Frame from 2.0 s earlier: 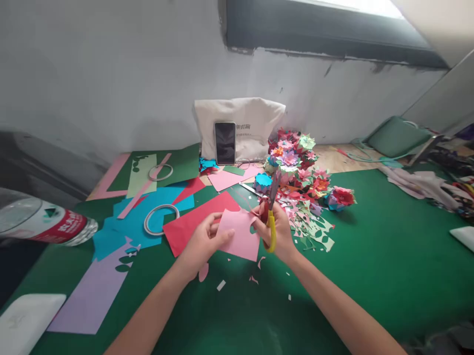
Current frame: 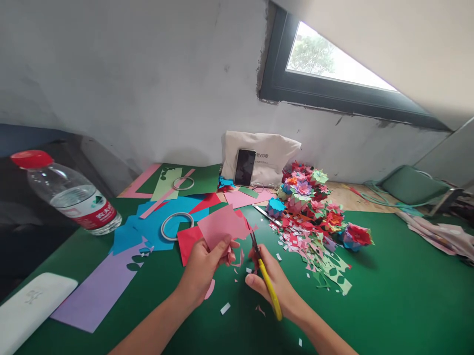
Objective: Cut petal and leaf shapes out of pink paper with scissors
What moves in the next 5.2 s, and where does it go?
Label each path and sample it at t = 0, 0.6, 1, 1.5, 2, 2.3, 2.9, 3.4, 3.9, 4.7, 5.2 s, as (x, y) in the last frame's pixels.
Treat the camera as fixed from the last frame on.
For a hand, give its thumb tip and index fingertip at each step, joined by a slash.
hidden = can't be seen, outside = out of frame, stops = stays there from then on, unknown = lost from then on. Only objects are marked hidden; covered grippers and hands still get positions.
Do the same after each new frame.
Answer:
pink paper sheet with cut edge: (223, 229) (232, 240) (231, 239) (229, 238) (229, 235) (228, 233) (227, 227) (226, 224) (226, 222) stops
left hand: (236, 232)/(235, 242) (245, 246)/(245, 251) (244, 245)/(242, 249) (244, 245)/(244, 251) (242, 244)/(242, 255) (240, 241)/(234, 246) (234, 236)/(232, 238) (229, 231)/(227, 235) (225, 229)/(221, 237) (226, 229)/(222, 235) (224, 227)/(221, 229)
right hand: (242, 276)/(252, 265) (253, 277)/(240, 260) (251, 278)/(239, 263) (251, 272)/(238, 260) (248, 270)/(252, 275) (246, 269)/(255, 274) (246, 265)/(258, 275) (246, 265)/(260, 275) (244, 268)/(261, 278) stops

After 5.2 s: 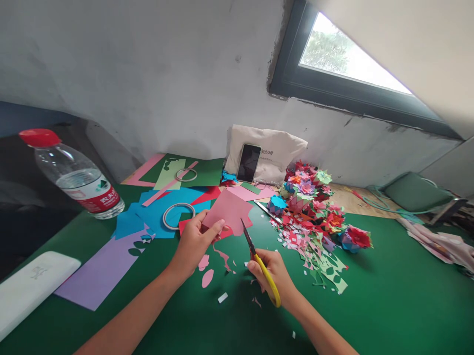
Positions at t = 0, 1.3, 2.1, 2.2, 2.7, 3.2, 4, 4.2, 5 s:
scissors with red and yellow handles: (256, 257) (250, 267) stops
pink paper sheet with cut edge: (228, 212) (232, 212) (238, 211) (238, 211) (242, 212) (242, 212) (242, 212) (243, 212) (247, 214)
left hand: (226, 219)/(222, 221) (239, 232)/(233, 245) (232, 228)/(231, 238) (232, 227)/(230, 238) (230, 224)/(226, 238) (227, 219)/(224, 234) (236, 233)/(234, 246) (235, 232)/(230, 248) (231, 228)/(229, 245)
right hand: (242, 261)/(259, 273) (242, 271)/(248, 287) (241, 269)/(249, 283) (242, 270)/(250, 284) (239, 273)/(250, 285) stops

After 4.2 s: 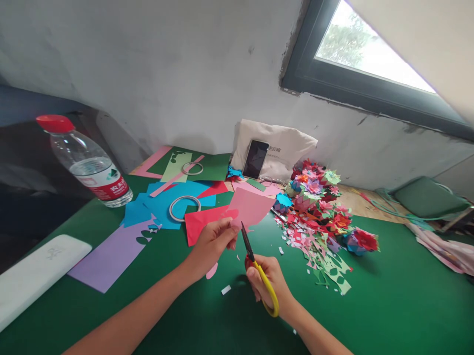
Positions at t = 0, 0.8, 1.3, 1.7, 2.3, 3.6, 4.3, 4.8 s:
pink paper sheet with cut edge: (250, 207) (254, 210) (251, 208) (248, 215) (249, 216) (249, 214) (242, 212) (237, 218)
right hand: (245, 267)/(253, 282) (244, 268)/(252, 282) (252, 277)/(252, 284) (256, 279)/(251, 283) (254, 273)/(252, 281) (250, 276)/(261, 279) (251, 276)/(262, 279) (259, 284)/(253, 284)

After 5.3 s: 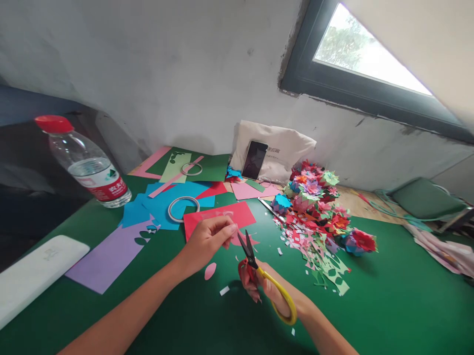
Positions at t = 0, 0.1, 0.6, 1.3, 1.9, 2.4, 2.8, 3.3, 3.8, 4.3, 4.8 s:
pink paper sheet with cut edge: (241, 237) (241, 237) (236, 227) (239, 219) (255, 230) (256, 224) (261, 231) (260, 230) (265, 234) stops
left hand: (237, 225)/(230, 243) (236, 225)/(231, 243) (233, 221)/(228, 238) (239, 223)/(233, 231) (239, 224)/(231, 232) (242, 226)/(233, 237) (250, 235)/(242, 247) (252, 238)/(246, 247) (247, 239)/(246, 248) stops
right hand: (265, 285)/(249, 287) (266, 286)/(250, 287) (266, 284)/(251, 287) (275, 275)/(255, 291) (267, 276)/(252, 290) (263, 274)/(250, 288) (260, 273)/(251, 287) (254, 270)/(251, 284) (255, 270)/(254, 284) (254, 272)/(256, 283) (252, 274)/(261, 278)

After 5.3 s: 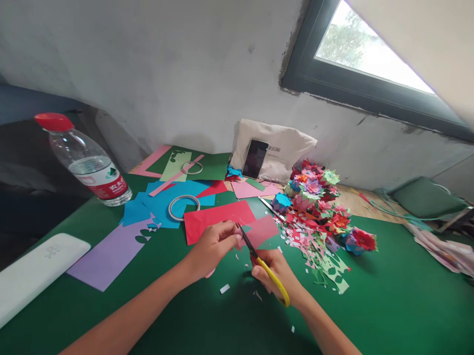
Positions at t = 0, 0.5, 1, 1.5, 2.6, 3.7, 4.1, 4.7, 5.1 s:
scissors with red and yellow handles: (257, 257) (256, 253) (258, 251) (258, 250) (255, 269) (242, 249) (250, 268) (253, 286) (254, 286)
pink paper sheet with cut edge: (261, 231) (252, 226) (241, 228) (243, 238) stops
small pink paper petal: (238, 232) (233, 234) (216, 240) (200, 245) hidden (200, 246) stops
left hand: (242, 236)/(239, 245) (238, 235)/(234, 245) (227, 228)/(224, 237) (207, 242)/(191, 254) (256, 252)/(247, 251) (247, 240)/(253, 243) (256, 254)/(253, 275) (260, 272)/(255, 295) (261, 274)/(256, 297)
right hand: (251, 269)/(265, 275) (244, 261)/(262, 270) (245, 255)/(261, 268) (245, 255)/(259, 268) (269, 284)/(251, 294) (244, 269)/(245, 253) (261, 253)/(256, 248) (252, 249)/(261, 270) (256, 243)/(261, 269)

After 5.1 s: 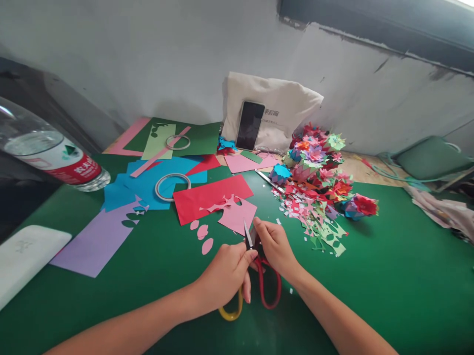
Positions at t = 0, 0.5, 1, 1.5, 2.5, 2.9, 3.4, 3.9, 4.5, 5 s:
right hand: (252, 219)/(259, 243) (247, 224)/(255, 243) (253, 216)/(258, 240) (248, 225)/(258, 242) (248, 223)/(258, 242) (251, 216)/(256, 243) (246, 227)/(256, 242) (249, 218)/(256, 244) (248, 223)/(258, 243) (257, 214)/(254, 239)

